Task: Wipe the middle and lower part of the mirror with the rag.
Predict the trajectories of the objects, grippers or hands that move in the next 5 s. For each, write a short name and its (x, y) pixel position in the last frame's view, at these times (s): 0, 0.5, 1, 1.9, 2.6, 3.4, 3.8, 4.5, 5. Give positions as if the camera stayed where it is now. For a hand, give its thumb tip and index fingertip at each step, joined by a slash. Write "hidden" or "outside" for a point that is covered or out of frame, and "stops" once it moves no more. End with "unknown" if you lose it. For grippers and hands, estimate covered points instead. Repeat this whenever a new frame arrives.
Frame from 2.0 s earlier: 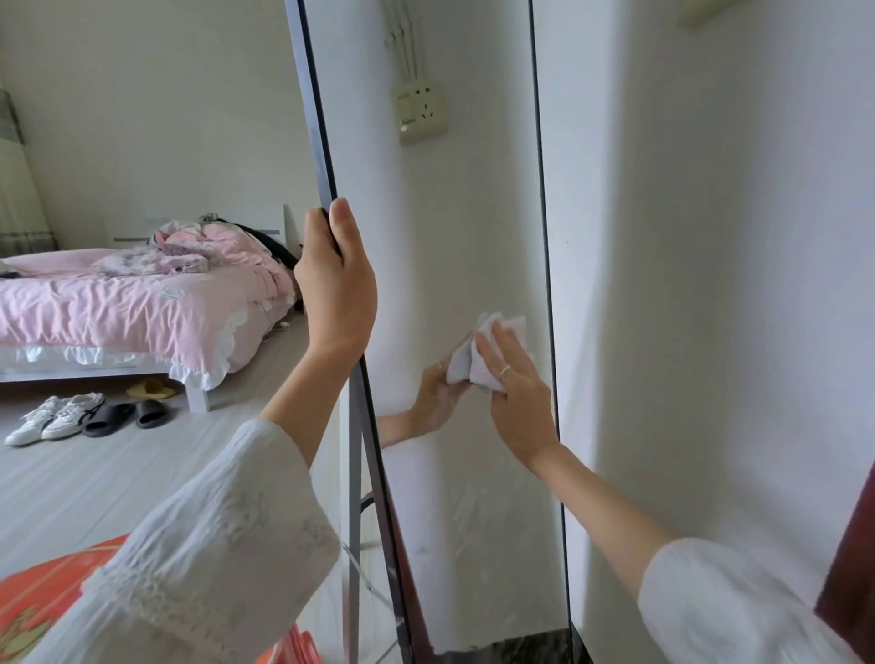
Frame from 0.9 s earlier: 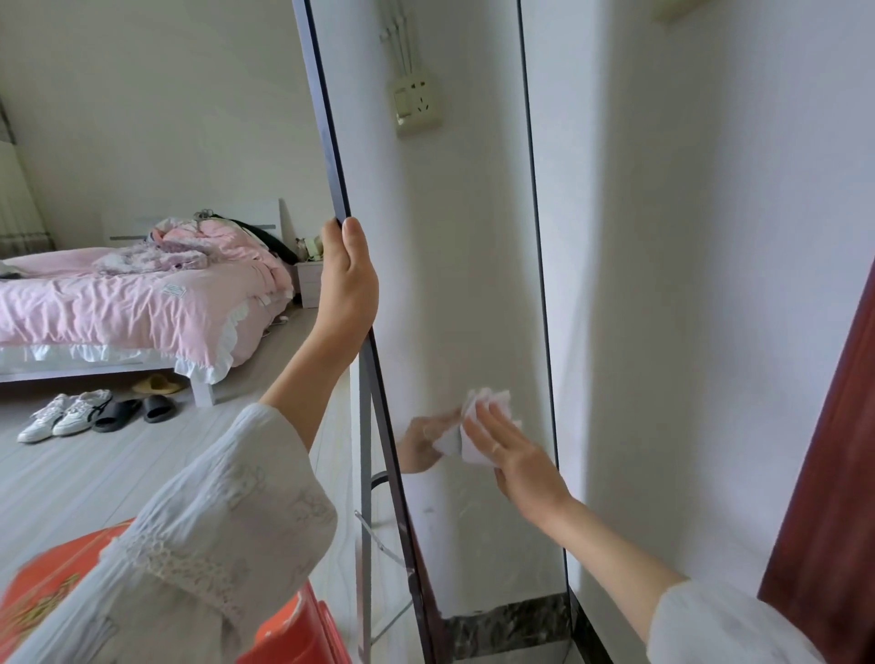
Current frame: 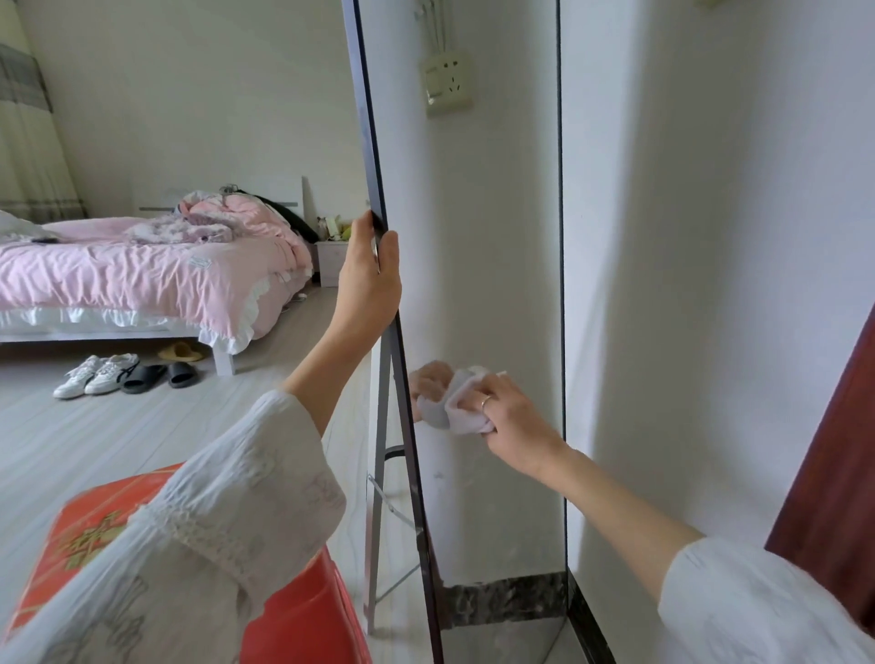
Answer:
white rag: (470, 404) (456, 301) (476, 430) (459, 443) (439, 523) (473, 484) (499, 388) (529, 428) (506, 458)
left hand: (388, 229)/(393, 217) (392, 232)/(385, 214) (391, 235)/(385, 220) (392, 279)/(384, 252) (402, 324)/(391, 339) (400, 329)/(397, 342) (403, 329)/(403, 345) (400, 333)/(397, 338) (396, 336)/(400, 343)
right hand: (487, 418)/(464, 405) (475, 298)/(456, 275) (477, 416)/(464, 410) (464, 429)/(450, 419) (465, 535)/(446, 525) (478, 502)/(469, 492) (511, 390)/(504, 377) (536, 418)/(531, 408) (510, 466)/(505, 462)

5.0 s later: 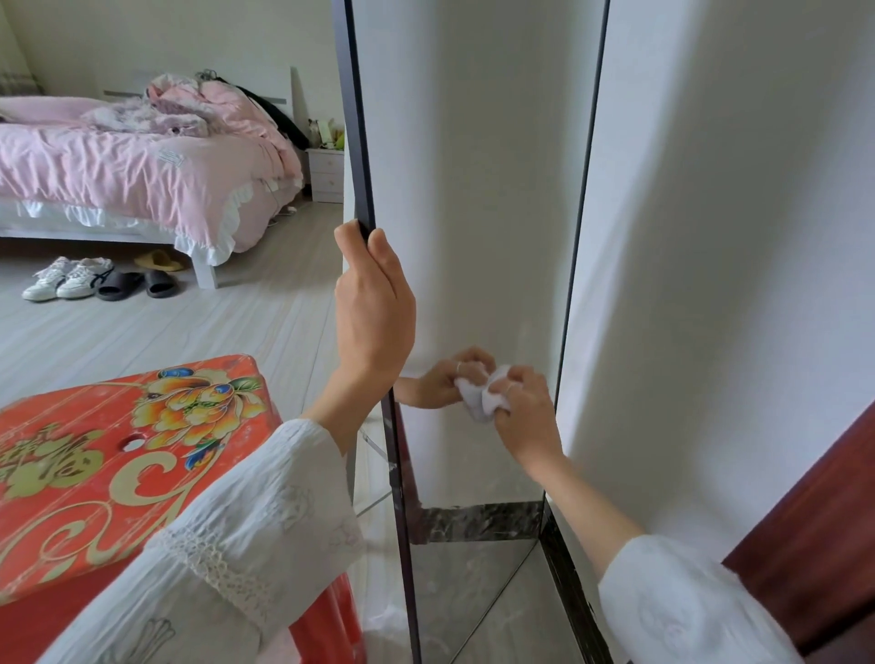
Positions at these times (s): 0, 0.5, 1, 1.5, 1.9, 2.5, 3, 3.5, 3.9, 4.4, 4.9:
white rag: (496, 393) (542, 277) (548, 388) (530, 347) (571, 321) (554, 346) (571, 298) (554, 372) (558, 421) (539, 402) (552, 378)
left hand: (372, 234)/(378, 245) (373, 234)/(377, 242) (371, 236)/(378, 246) (369, 234)/(374, 243) (373, 237)/(380, 249) (373, 234)/(380, 248) (368, 233)/(377, 246) (377, 299)/(397, 318) (373, 300)/(396, 329) (377, 296)/(399, 328) (369, 300)/(396, 329)
right hand: (501, 401)/(494, 396) (553, 276)/(545, 271) (564, 388)/(554, 381) (535, 356)/(529, 351) (590, 321)/(578, 310) (560, 354)/(557, 344) (578, 301)/(574, 291) (556, 382)/(551, 370) (573, 416)/(564, 410) (537, 403)/(541, 385) (559, 388)/(559, 365)

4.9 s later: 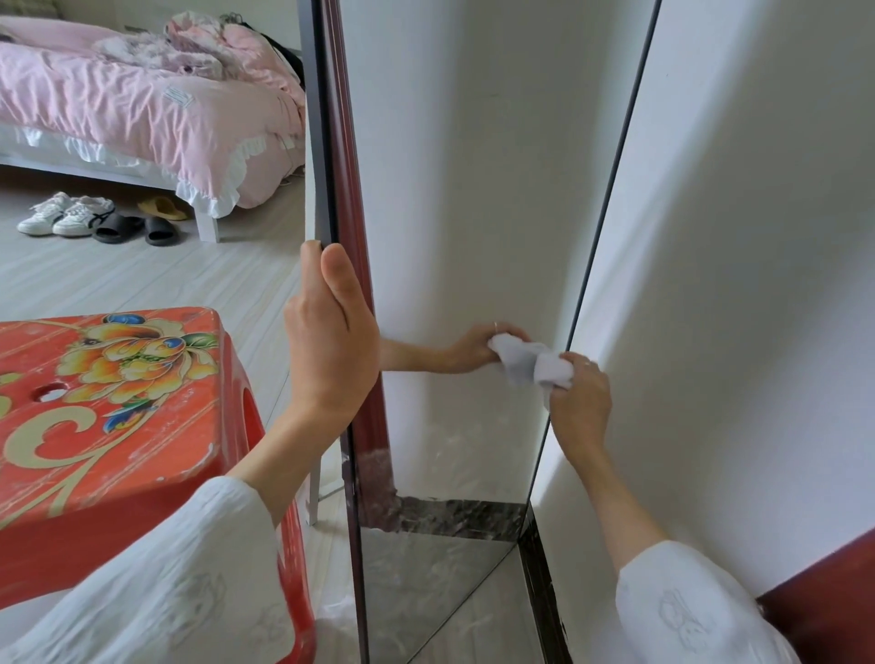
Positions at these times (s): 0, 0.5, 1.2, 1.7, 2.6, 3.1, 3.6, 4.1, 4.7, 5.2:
white rag: (552, 372) (507, 479) (478, 499) (484, 391) (464, 381) (473, 436) (413, 471) (408, 377) (412, 476) (361, 505)
left hand: (324, 244)/(353, 285) (326, 244)/(356, 283) (327, 245)/(354, 282) (330, 245)/(356, 282) (333, 246)/(352, 276) (334, 248)/(351, 277) (343, 251)/(367, 277) (347, 323)/(354, 368) (346, 336)/(344, 387) (338, 379)/(357, 413)
right hand: (559, 385)/(563, 359) (521, 476)/(517, 464) (485, 489)/(478, 480) (493, 394)/(489, 379) (471, 378)/(468, 370) (472, 424)/(474, 398) (417, 475)/(412, 454) (422, 381)/(422, 359) (426, 483)/(426, 448) (372, 514)/(363, 488)

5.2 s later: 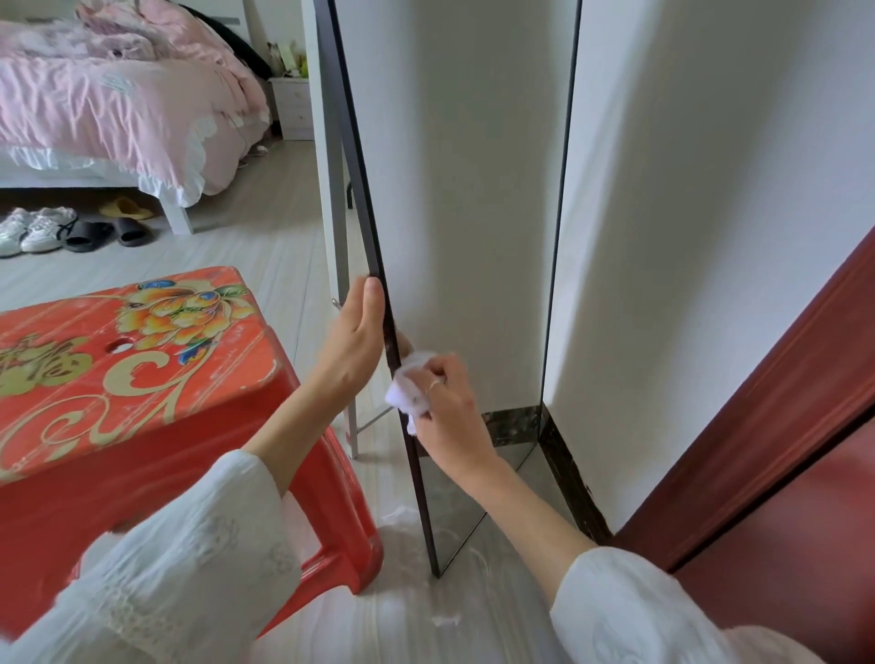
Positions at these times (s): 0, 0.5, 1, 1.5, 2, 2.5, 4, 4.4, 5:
white rag: (407, 392) (457, 389) (452, 461) (470, 359) (496, 402) (482, 387) (526, 411) (532, 403) (508, 405)
left hand: (378, 271)/(394, 305) (394, 330)/(409, 345) (401, 344)/(388, 330) (410, 372)/(404, 396) (408, 372)/(409, 401) (406, 372)/(407, 387) (429, 401)/(423, 407) (512, 392)/(515, 382) (492, 353)/(488, 356)
right hand: (418, 398)/(407, 378) (465, 388)/(460, 380) (463, 467)/(454, 451) (465, 362)/(467, 345) (507, 418)/(501, 398) (479, 389)/(483, 371) (534, 406)/(527, 400) (536, 366)/(532, 381) (503, 411)/(533, 335)

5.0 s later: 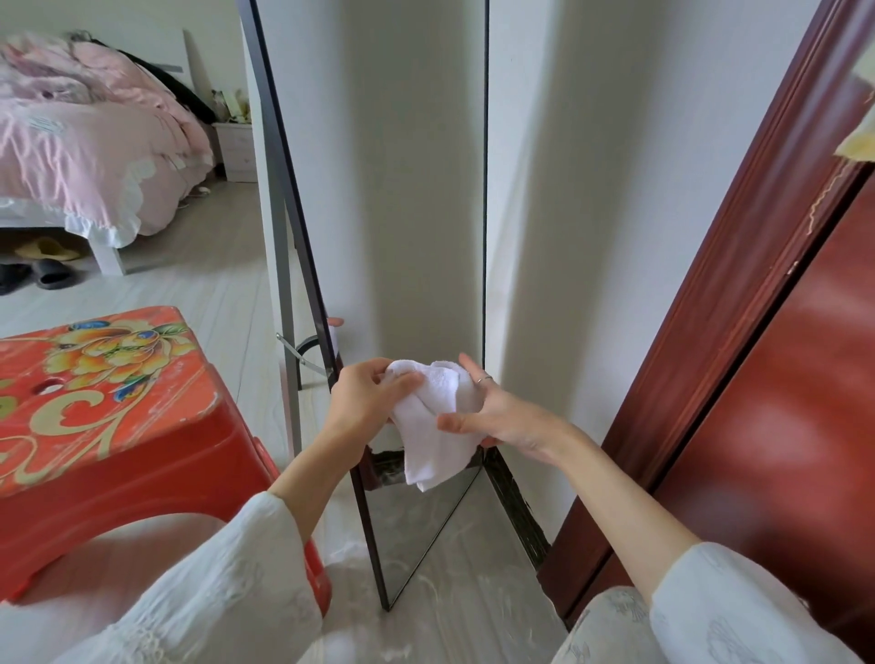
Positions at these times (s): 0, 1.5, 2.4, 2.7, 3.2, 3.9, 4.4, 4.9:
white rag: (436, 418) (433, 430) (420, 458) (432, 470) (416, 462) (456, 446) (448, 445) (427, 449)
left hand: (419, 371)/(417, 375) (377, 390)/(382, 395) (394, 393)/(414, 396) (375, 382)/(399, 388) (378, 377)/(402, 382) (402, 434)/(438, 429) (432, 430)/(410, 425) (414, 444)/(436, 409)
right hand: (430, 422)/(459, 356) (525, 388)/(516, 396) (435, 437)/(423, 394) (422, 448)/(444, 439) (441, 419)/(438, 425) (462, 398)/(453, 413) (441, 391)/(428, 393) (430, 412)/(416, 425)

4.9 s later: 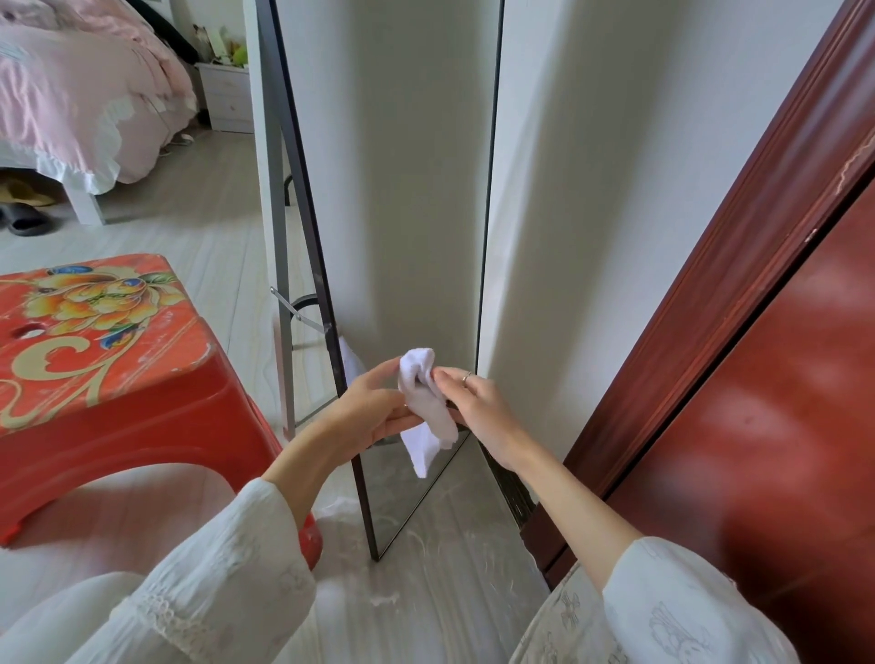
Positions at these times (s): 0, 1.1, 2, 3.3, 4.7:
white rag: (425, 408) (442, 406) (483, 299) (458, 220) (491, 316)
left hand: (413, 403)/(435, 369) (410, 387)/(431, 379) (302, 278)/(284, 260) (329, 296)/(337, 312) (330, 298)/(338, 321)
right hand: (430, 372)/(415, 385) (471, 355)/(420, 376) (487, 312)/(493, 304) (469, 241)/(466, 214) (498, 331)/(496, 314)

